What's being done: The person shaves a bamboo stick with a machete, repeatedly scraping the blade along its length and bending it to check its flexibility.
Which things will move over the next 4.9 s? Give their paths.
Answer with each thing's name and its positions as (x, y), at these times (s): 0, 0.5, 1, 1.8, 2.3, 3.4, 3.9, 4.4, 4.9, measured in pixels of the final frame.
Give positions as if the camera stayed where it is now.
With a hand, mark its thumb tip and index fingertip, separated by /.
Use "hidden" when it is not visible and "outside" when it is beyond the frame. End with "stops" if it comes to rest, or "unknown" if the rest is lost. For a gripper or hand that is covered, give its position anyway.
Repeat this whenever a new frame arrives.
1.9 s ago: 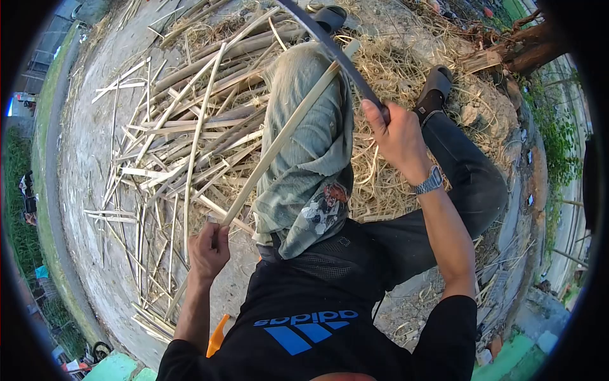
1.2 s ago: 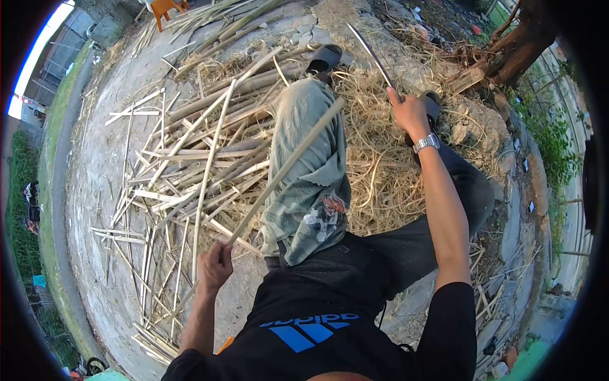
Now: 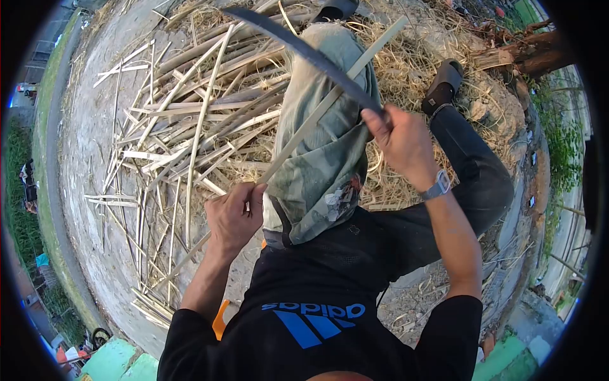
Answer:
machete: (319, 61) (439, 29) (269, 113) (389, 19) (445, 36) (266, 124) (331, 54) (351, 52) (476, 44)
thin bamboo stick: (290, 148) (256, 164) (309, 116) (277, 164) (278, 126) (306, 119) (294, 136) (298, 140) (283, 144)
left hand: (259, 182)/(252, 189) (216, 209)/(211, 219) (290, 143)/(290, 150) (243, 204)/(238, 208) (251, 159)/(251, 164) (277, 150)/(274, 149) (249, 182)/(244, 184) (236, 197)/(234, 200) (217, 198)/(216, 200)
right hand: (361, 113)/(385, 128) (445, 62)/(444, 92) (326, 153)/(361, 157) (412, 50)/(432, 81) (451, 66)/(439, 93) (319, 159)/(350, 161) (357, 112)/(383, 117) (384, 100)/(403, 121) (478, 71)/(461, 92)

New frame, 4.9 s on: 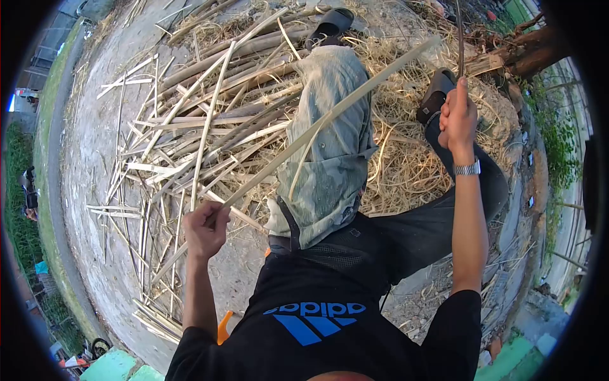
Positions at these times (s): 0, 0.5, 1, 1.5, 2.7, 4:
machete: (461, 52) (272, 136) (316, 80) (472, 48) (296, 85) (460, 39)
thin bamboo stick: (285, 154) (301, 134) (293, 140) (288, 144) (325, 130) (281, 115)
left hand: (224, 205)/(223, 208) (265, 183)/(262, 186) (234, 207)/(232, 212) (237, 202)/(238, 207) (302, 157)/(308, 171) (254, 184)/(256, 196)
right hand: (463, 77)/(449, 99) (320, 176)/(348, 174) (365, 124)/(388, 134) (471, 76)/(452, 95) (345, 135)/(368, 142) (444, 64)/(442, 80)

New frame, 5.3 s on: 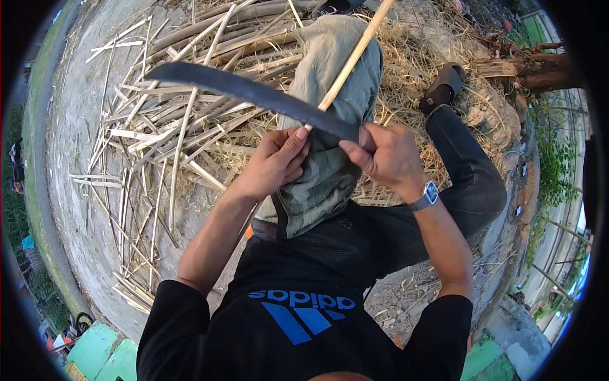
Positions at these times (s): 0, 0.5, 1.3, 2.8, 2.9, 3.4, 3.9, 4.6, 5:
machete: (271, 99) (273, 81) (278, 103) (388, 8) (392, 1) (497, 54) (545, 60) (554, 80) hidden
thin bamboo stick: (310, 124) (310, 113) (319, 105) (287, 144) (295, 135) (281, 128) (370, 42) (423, 48) (426, 42)
left hand: (302, 125)/(304, 151) (305, 117)/(309, 145) (292, 132)/(292, 162) (236, 211)/(233, 239) (238, 210)/(234, 236) (215, 217)/(212, 238) (291, 114)/(287, 116) (299, 88)/(296, 85) (254, 95)/(254, 89)
right hand: (339, 147)/(370, 147) (334, 137)/(369, 140) (348, 128)/(380, 137) (414, 61)/(429, 89) (413, 54)/(427, 85) (499, 69)/(488, 95) (506, 114)/(494, 133) (542, 160)/(529, 162) (563, 172)/(544, 161)

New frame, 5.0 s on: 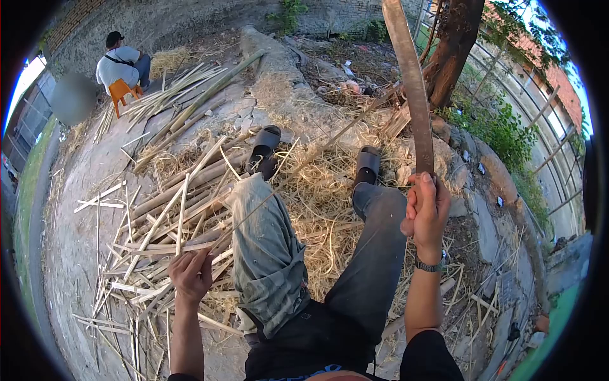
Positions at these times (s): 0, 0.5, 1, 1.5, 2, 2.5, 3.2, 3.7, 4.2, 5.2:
machete: (417, 100) (444, 82) (374, 72) (480, 73) (393, 106) (372, 125) (350, 140) (359, 146) (371, 137) (340, 145)
thin bamboo stick: (290, 176) (319, 196) (306, 209) (239, 182) (287, 168) (318, 184) (292, 185) (314, 208) (284, 194) (243, 232)
left hand: (208, 251)/(207, 248) (225, 262)/(226, 258) (213, 272)/(214, 268) (184, 258)/(184, 257) (254, 233)/(259, 233) (285, 226)/(284, 227) (265, 223)/(263, 224) (284, 240)/(285, 239) (211, 252)/(211, 249) (180, 260)/(183, 252)
right hand: (427, 170)/(410, 180) (396, 152)/(406, 149) (387, 152)/(395, 151) (434, 128)/(441, 132) (362, 158)/(365, 154) (336, 181)/(344, 181) (316, 197)/(330, 198) (330, 189)/(339, 189) (361, 178)/(357, 187) (347, 182)/(354, 201)

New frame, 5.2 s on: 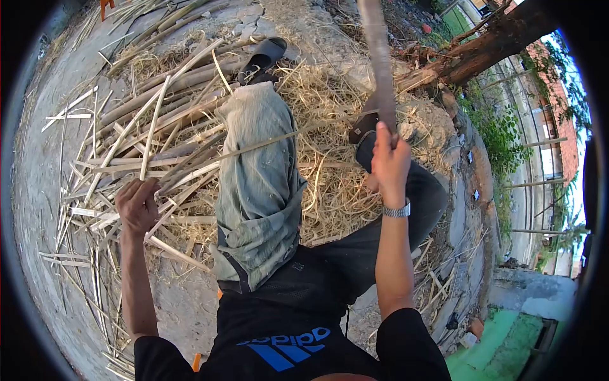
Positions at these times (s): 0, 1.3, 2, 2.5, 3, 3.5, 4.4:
machete: (383, 81) (278, 101) (352, 97) (284, 115) (339, 92) (300, 95) (286, 84)
thin bamboo stick: (233, 153) (276, 131) (267, 139) (258, 145) (260, 142) (270, 140) (282, 135)
left hand: (147, 186)/(153, 176) (178, 174)/(182, 166) (174, 178)/(177, 175) (172, 201)/(165, 192) (180, 191)/(177, 179) (202, 180)/(198, 168) (201, 174)/(197, 163)
right hand: (379, 124)/(378, 147) (310, 152)/(319, 173) (340, 141)/(343, 165) (312, 171)/(321, 185) (338, 141)/(338, 159) (306, 144)/(311, 163) (302, 140)/(306, 159)

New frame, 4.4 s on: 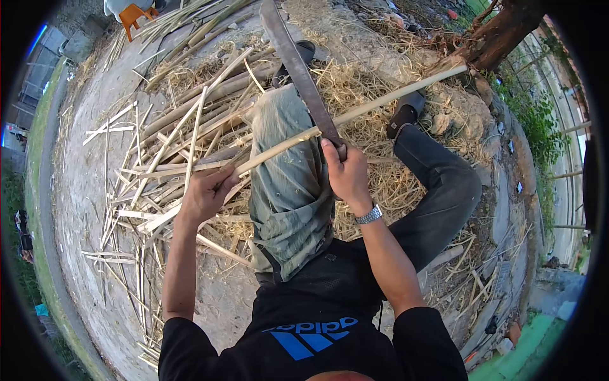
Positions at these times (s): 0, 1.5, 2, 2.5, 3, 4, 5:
machete: (306, 86) (373, 89) (336, 88) (364, 82) (331, 83) (386, 77) (300, 88)
thin bamboo stick: (309, 133) (299, 139) (298, 133) (303, 130) (310, 123) (313, 125) (324, 96)
left hand: (236, 172)/(233, 163) (200, 195)/(196, 182) (211, 191)/(205, 191) (221, 175)/(217, 176) (235, 169)/(230, 171) (224, 165)/(220, 168) (233, 156)/(228, 163)
right hand: (327, 136)/(334, 154) (371, 130)/(370, 150) (342, 134)/(347, 154) (357, 125)/(356, 145) (333, 132)/(340, 151) (374, 113)/(368, 133) (317, 150)/(322, 175)

